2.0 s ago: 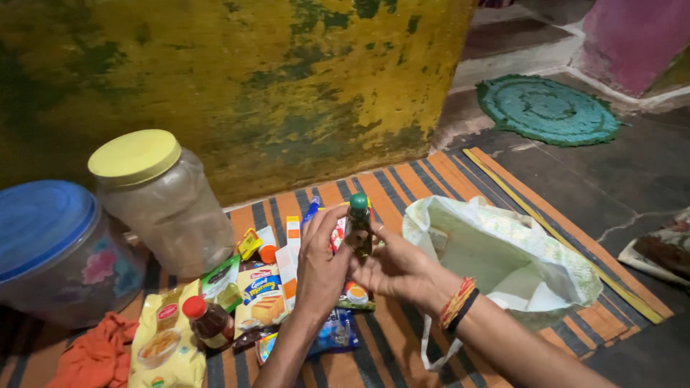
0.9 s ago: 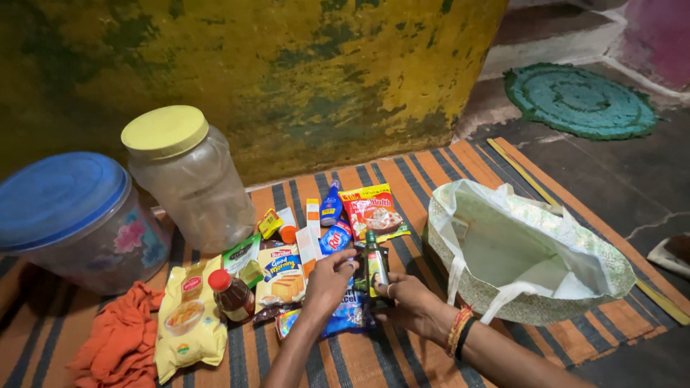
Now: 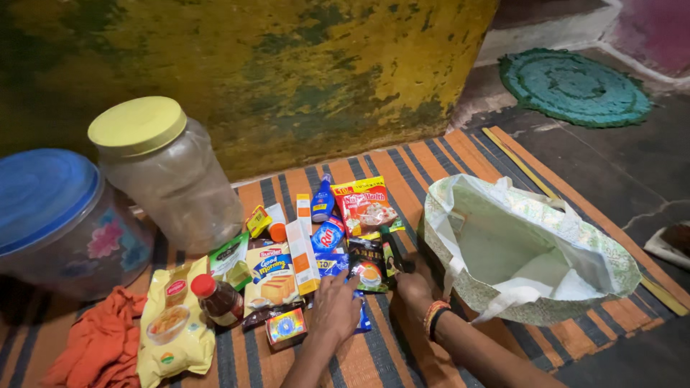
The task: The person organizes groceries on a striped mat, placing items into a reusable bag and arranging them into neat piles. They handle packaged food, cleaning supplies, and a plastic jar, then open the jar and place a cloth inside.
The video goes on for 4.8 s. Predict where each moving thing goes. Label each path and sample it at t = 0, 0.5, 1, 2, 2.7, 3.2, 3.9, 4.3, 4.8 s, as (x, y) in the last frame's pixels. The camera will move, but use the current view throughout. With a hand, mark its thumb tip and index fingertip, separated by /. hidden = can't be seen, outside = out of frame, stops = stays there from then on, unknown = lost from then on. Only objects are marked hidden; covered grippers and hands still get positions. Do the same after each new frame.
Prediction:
small clear plastic tub: hidden hidden hidden hidden hidden (463, 220) (357, 260) (377, 295) (382, 297)
left hand: (357, 301)/(356, 275) (359, 291)/(355, 263) (400, 231)/(387, 207) (426, 227)/(417, 228) (421, 226)/(414, 225) (410, 228)/(406, 222) (329, 261)/(324, 254) (335, 269)/(332, 263) (339, 270)/(335, 262)
right hand: (399, 274)/(405, 277) (376, 266)/(392, 232) (442, 198)/(431, 183) (443, 237)/(442, 216) (479, 256)/(477, 240) (472, 236)/(472, 204) (356, 281)/(362, 259) (384, 324)/(390, 283) (381, 310)/(393, 276)

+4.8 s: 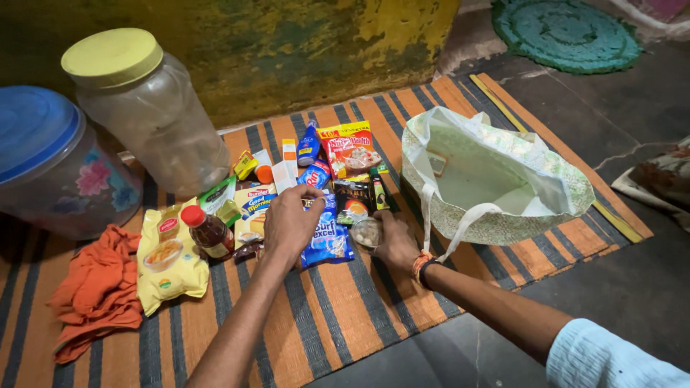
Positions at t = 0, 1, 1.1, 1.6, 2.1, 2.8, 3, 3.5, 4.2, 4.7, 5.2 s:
small orange box with white barcode label: (436, 164) (436, 164) (436, 164) (436, 164) (427, 163) (442, 161) (448, 160) (458, 155) (382, 214) (357, 271) (356, 267)
green and white reusable bag: (492, 178) (492, 178) (492, 178) (492, 178) (493, 174) (502, 171) (505, 168) (511, 118) (471, 149) stops
left hand: (322, 200)/(318, 195) (359, 175)/(357, 170) (371, 166)/(367, 169) (430, 153)/(407, 135) (413, 151)/(406, 138) (413, 133)/(413, 120) (416, 126)/(414, 111) (416, 136)/(415, 126) (339, 201)/(338, 192) (315, 233)/(317, 226) (319, 225)/(321, 218)
right hand: (364, 245)/(377, 215) (465, 127)/(444, 119) (471, 137)/(455, 130) (437, 189)/(437, 173) (428, 179)/(438, 155) (442, 170)/(445, 157) (457, 161)/(454, 151) (483, 147)/(466, 150) (400, 218)/(396, 213) (375, 266)/(365, 250) (375, 243)/(359, 231)

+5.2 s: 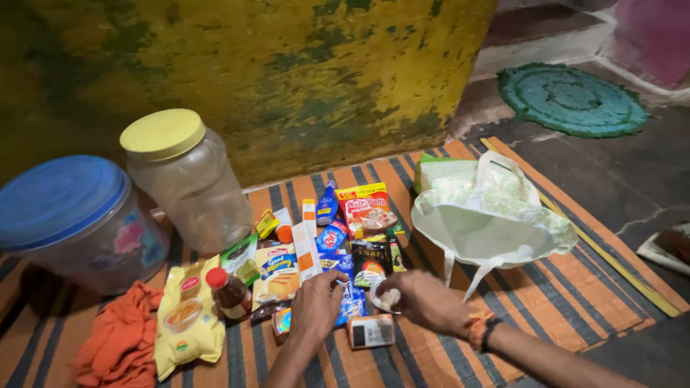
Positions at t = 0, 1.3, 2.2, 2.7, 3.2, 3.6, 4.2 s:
small clear plastic tub: (385, 295) (408, 284) stops
green and white reusable bag: (487, 213) (487, 207) (449, 262) (442, 275) (438, 278) (439, 247) (444, 252)
left hand: (342, 286)/(344, 278) (426, 222)/(406, 201) (369, 244)/(367, 231) (336, 264)/(345, 251) (361, 224)/(366, 200) (453, 339)/(471, 290) (412, 302)/(415, 303)
right hand: (397, 306)/(381, 293) (534, 205)/(523, 196) (497, 211)/(498, 225) (501, 250)/(510, 255) (517, 248)/(521, 257) (516, 228)/(521, 234) (527, 243)/(534, 250)

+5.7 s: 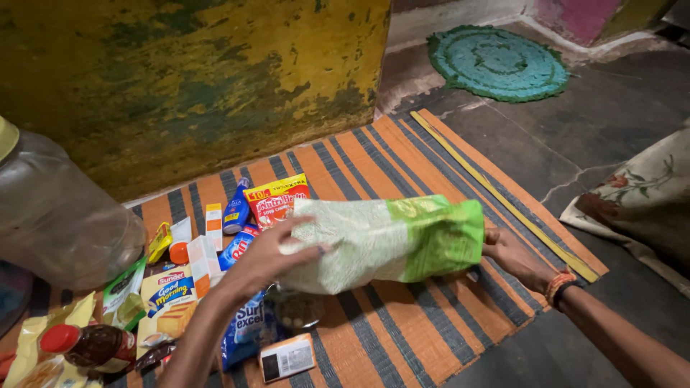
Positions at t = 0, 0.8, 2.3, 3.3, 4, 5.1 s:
green and white reusable bag: (383, 242) (399, 255) (403, 250) (374, 255) (361, 262) (372, 251)
left hand: (320, 252)/(313, 221) (330, 243)/(317, 244) (389, 274)/(382, 245) (349, 248)/(330, 238) (369, 268)/(372, 237) (342, 264)/(333, 216)
right hand: (468, 243)/(463, 247) (477, 244)/(484, 254) (401, 248)/(414, 213) (365, 293)/(357, 258) (375, 269)/(380, 239) (384, 224)/(374, 203)

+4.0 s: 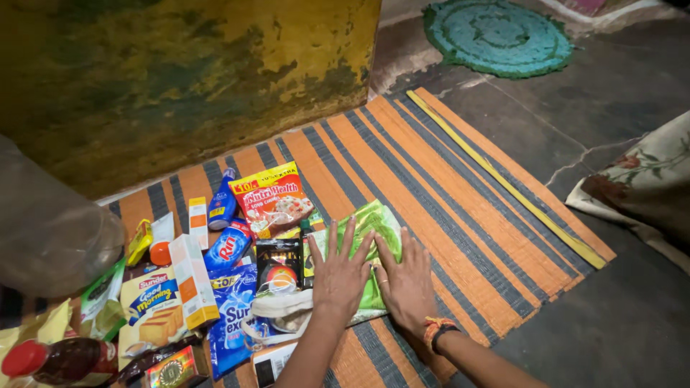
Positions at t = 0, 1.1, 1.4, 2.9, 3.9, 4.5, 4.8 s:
green and white reusable bag: (361, 259) (369, 280) (284, 271) (271, 249) (582, 272) (638, 286) (659, 281)
left hand: (369, 264)/(371, 231) (340, 269)/(327, 213) (279, 260)/(277, 233) (289, 244)/(277, 220) (512, 316)/(521, 277) (545, 333)/(564, 304) (548, 320)/(563, 285)
right hand: (376, 265)/(380, 232) (385, 221)/(373, 197) (352, 218)/(373, 187) (333, 292)/(345, 217) (560, 310)/(606, 315) (558, 337)/(571, 295) (561, 326)/(600, 288)

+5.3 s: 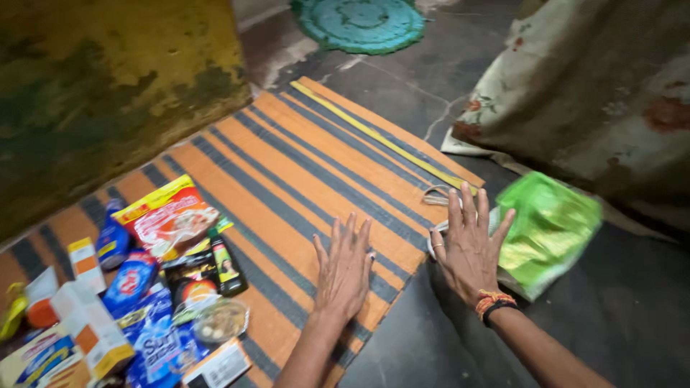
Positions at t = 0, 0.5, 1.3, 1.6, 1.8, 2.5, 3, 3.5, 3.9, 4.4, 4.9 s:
long white and orange box: (92, 329) (92, 329) (92, 329) (92, 329) (92, 329) (128, 297) (162, 304) (130, 338) (136, 342) stops
left hand: (371, 256)/(366, 219) (287, 273)/(271, 239) (127, 367)/(124, 344) outside/(99, 387) outside/(67, 384) (135, 332)/(59, 322) (78, 381)/(69, 343) outside outside outside outside
right hand: (433, 230)/(456, 191) (347, 241)/(350, 207) (207, 283)/(198, 265) (171, 352)/(164, 337) (190, 354)/(184, 335) (144, 312)/(147, 308) (166, 325)/(183, 298) (162, 344)/(152, 308) outside/(68, 357) outside/(60, 387) outside/(74, 376)

